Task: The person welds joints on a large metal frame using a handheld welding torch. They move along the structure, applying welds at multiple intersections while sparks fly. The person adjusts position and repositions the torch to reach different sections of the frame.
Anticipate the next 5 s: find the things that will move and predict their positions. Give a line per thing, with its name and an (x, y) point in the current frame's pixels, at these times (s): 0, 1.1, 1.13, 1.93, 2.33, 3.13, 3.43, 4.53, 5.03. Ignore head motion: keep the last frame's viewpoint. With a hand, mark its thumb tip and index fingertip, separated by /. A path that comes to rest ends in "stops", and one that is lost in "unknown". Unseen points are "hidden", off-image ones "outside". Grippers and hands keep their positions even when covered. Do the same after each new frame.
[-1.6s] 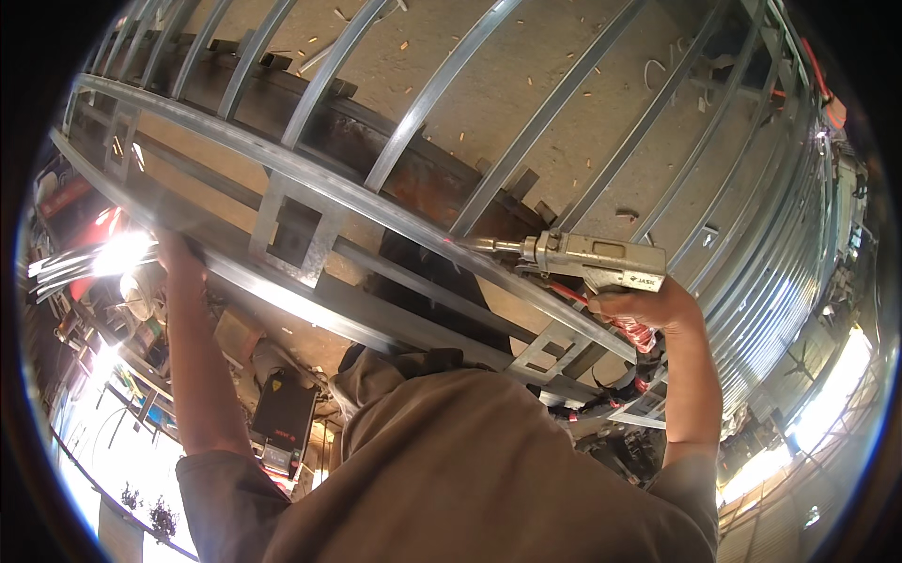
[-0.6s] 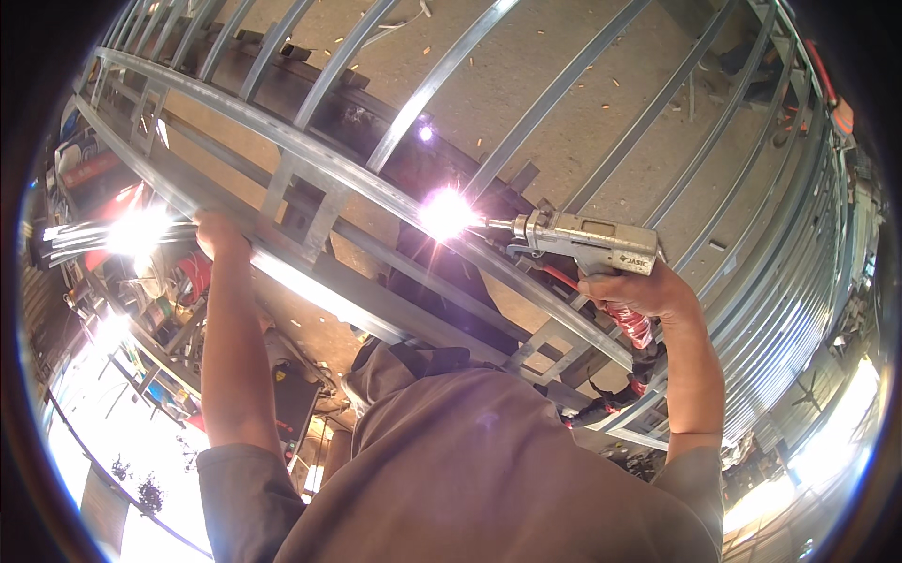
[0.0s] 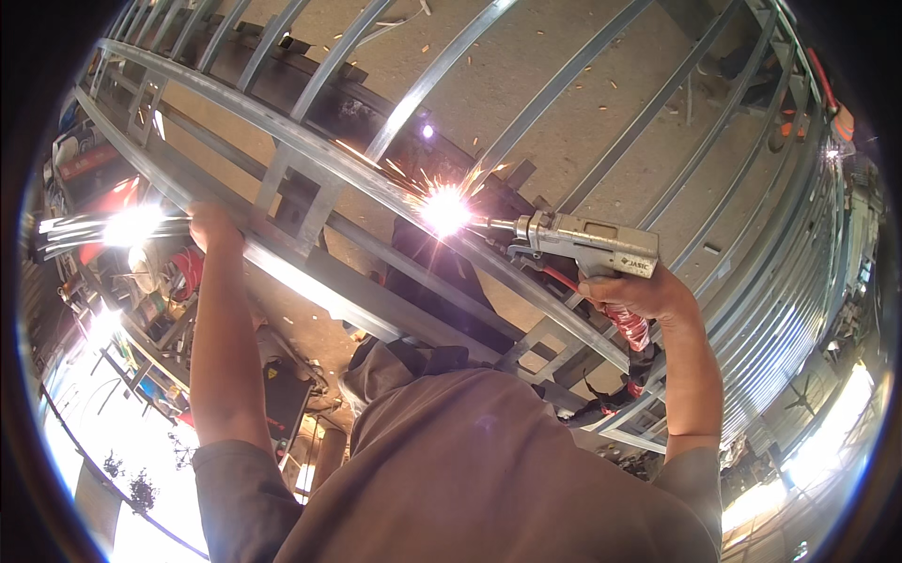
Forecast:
silver handheld welding torch: (586, 242) (626, 285) (626, 285) (626, 289) (629, 293) (654, 326) (647, 318) (648, 319) (666, 322)
black welding cable with red tape: (603, 405) (619, 417) (620, 417) (620, 418) (622, 418) (637, 432) stops
left hand: (221, 213)/(205, 215) (227, 212)/(193, 208) (227, 211)/(192, 208) (213, 201)/(192, 207) (192, 198)/(199, 204) (211, 212)/(229, 207) (235, 237)/(257, 226) (243, 227)/(246, 229) (242, 227)/(248, 232)
right hand: (583, 288)/(577, 261) (624, 326)/(620, 307) (624, 327)/(620, 307) (623, 333)/(615, 303) (626, 338)/(618, 306) (652, 363)/(647, 345) (645, 357)/(640, 330) (645, 358)/(640, 327) (657, 362)/(650, 337)

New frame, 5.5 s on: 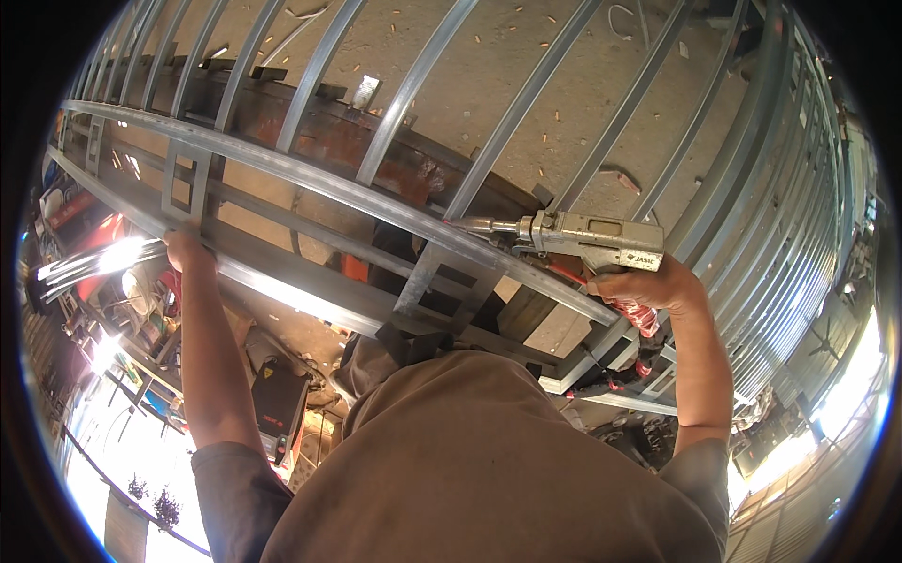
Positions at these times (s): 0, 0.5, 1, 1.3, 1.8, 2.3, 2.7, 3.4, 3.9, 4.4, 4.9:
silver handheld welding torch: (592, 238) (590, 239) (613, 245) (702, 297) (640, 270) (630, 267) stops
black welding cable with red tape: (606, 383) (606, 382) (608, 387) (629, 412) (622, 402) stops
left hand: (186, 218)/(186, 227) (183, 220)/(187, 223) (189, 220)/(183, 225) (174, 220)/(186, 219) (220, 260)/(237, 249) (228, 267)/(247, 252) (233, 262)/(246, 250) (239, 257)/(233, 254) stops
right hand: (593, 290)/(583, 256) (590, 291)/(581, 254) (611, 303)/(602, 269) (696, 364)/(693, 319) (640, 319)/(635, 297) (632, 311)/(623, 286) (632, 311)/(621, 283) (634, 314)/(626, 289) stops

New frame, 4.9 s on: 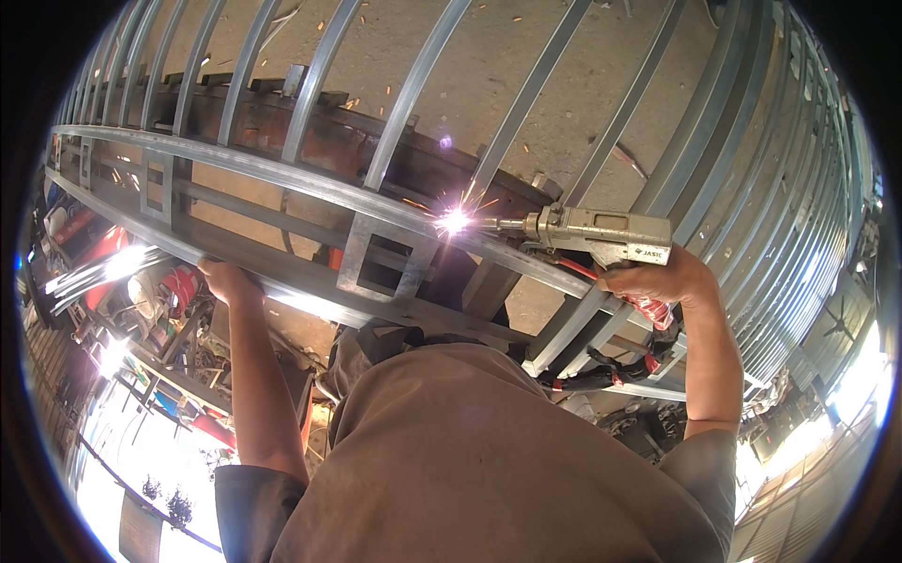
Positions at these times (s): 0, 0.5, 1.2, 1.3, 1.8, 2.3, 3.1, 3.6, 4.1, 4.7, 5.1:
silver handheld welding torch: (600, 232) (601, 233) (681, 323) (649, 419) outside (706, 488) (658, 260) (648, 249) (647, 252) (654, 259) (654, 260)
black welding cable with red tape: (596, 379) (596, 379) (521, 488) (493, 507) (461, 495) (497, 503) (603, 399) stops
left hand: (210, 255)/(212, 249) (209, 258)/(214, 248) (218, 242)/(236, 235) (225, 235)/(243, 230) (444, 419)/(461, 385) (380, 325)/(380, 308) (462, 354)/(467, 332) (470, 351)/(474, 330) (476, 347)/(481, 328) stops
right hand: (603, 285)/(596, 260) (603, 285)/(595, 252) (661, 423)/(636, 333) (613, 495)/(606, 405) outside unknown

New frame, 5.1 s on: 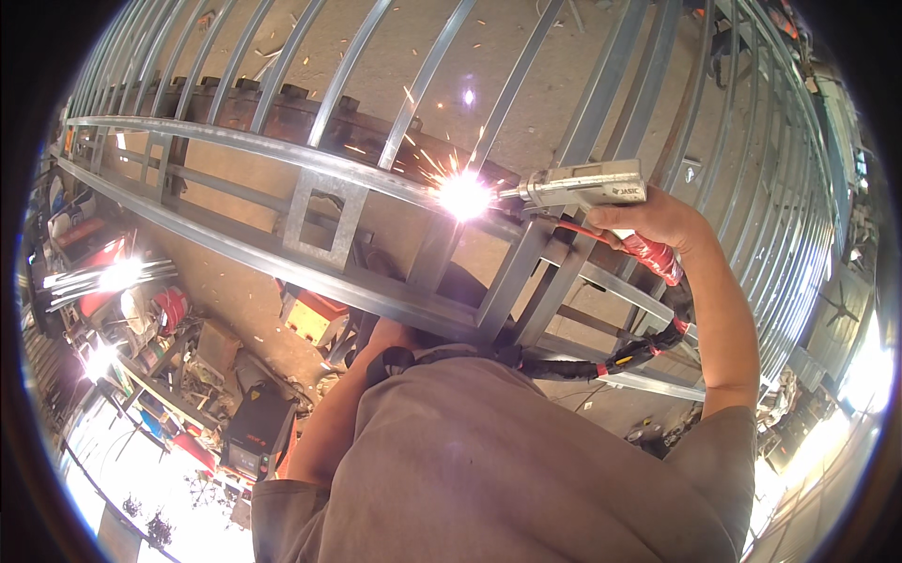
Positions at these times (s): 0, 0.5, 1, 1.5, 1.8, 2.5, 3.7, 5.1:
silver handheld welding torch: (582, 186) (559, 216) (356, 307) (332, 253) (335, 252) (337, 256) (380, 283) (373, 318)
black welding cable with red tape: (571, 370) (548, 373) (451, 382) (406, 372) (403, 374) (405, 370) (409, 379) (418, 384)
left hand: (438, 335)/(442, 318) (415, 325)/(418, 312) (358, 324)/(360, 319) (324, 314)/(330, 307) (331, 317)/(331, 308) (335, 309)/(333, 304) (336, 309)/(338, 299) (346, 319)/(351, 306)
right hand: (592, 219)/(582, 203) (575, 274)/(557, 202) (385, 344)/(359, 274) (358, 291)/(330, 230) (360, 287)/(331, 229) (360, 288)/(328, 227) (400, 317)/(384, 263) (371, 353)/(375, 289)

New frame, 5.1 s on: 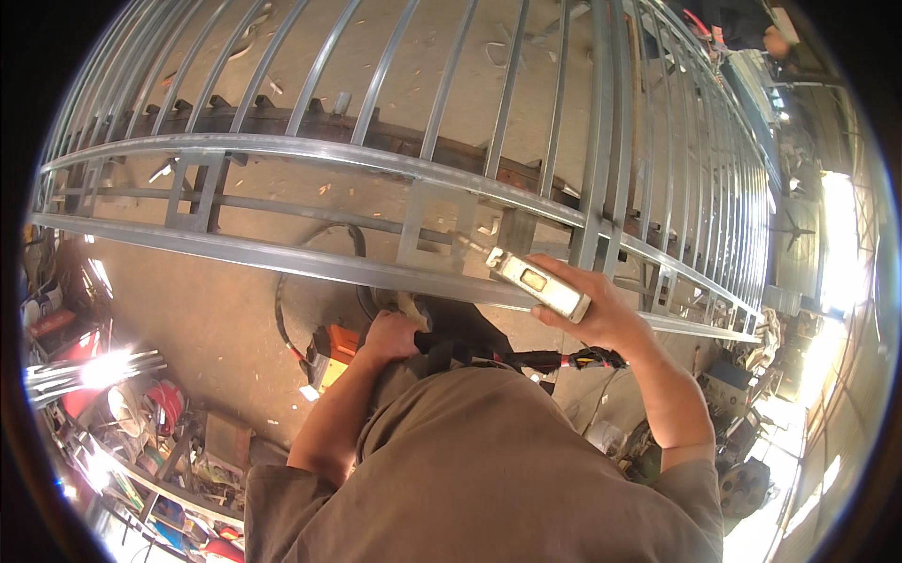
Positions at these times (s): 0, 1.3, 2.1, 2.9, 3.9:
silver handheld welding torch: (536, 280) (488, 221) (496, 221) (538, 228) (538, 228)
black welding cable with red tape: (538, 360) (558, 334) (559, 335) (585, 341) (591, 336)
left hand: (418, 347)/(417, 335) (432, 354)/(432, 346) (439, 348)/(431, 344) (458, 351)/(460, 346) (466, 361)/(463, 344)
right hand: (539, 311)/(532, 256) (497, 240)/(481, 234) (508, 242)/(489, 237) (553, 247)/(536, 240) (553, 249)/(534, 241)

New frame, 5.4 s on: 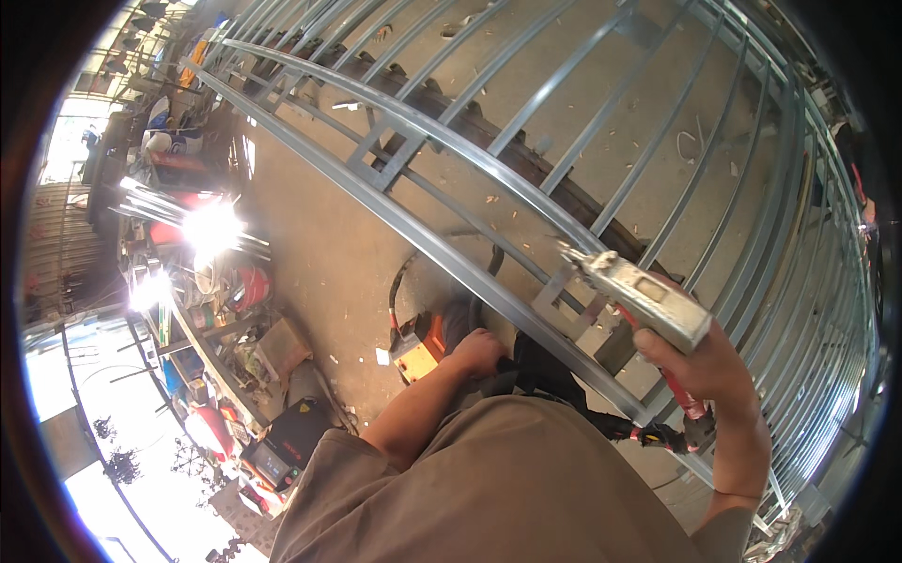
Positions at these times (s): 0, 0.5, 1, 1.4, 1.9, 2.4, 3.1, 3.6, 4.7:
silver handheld welding torch: (641, 293) (410, 161) (394, 151) (392, 153) (395, 156) (417, 180) (424, 185) (429, 188) (399, 143)
black welding cable with red tape: (606, 425) (502, 357) (484, 338) (483, 338) (484, 341) (477, 345) (473, 345) (477, 348) (476, 320)
left hand: (495, 368)/(502, 359) (421, 325)/(430, 316) (417, 316)/(423, 306) (414, 314)/(424, 305) (417, 316)/(424, 306) (413, 314)/(423, 302) (409, 310)/(421, 300) (414, 312)/(423, 303) (409, 320)/(418, 309)
right hand: (635, 337)/(640, 280) (409, 187)/(422, 141) (409, 173)/(400, 132) (410, 178)/(394, 132) (415, 179)/(401, 136) (432, 208)/(421, 158) (438, 213)/(429, 162) (440, 220)/(434, 164) (394, 147)/(404, 154)

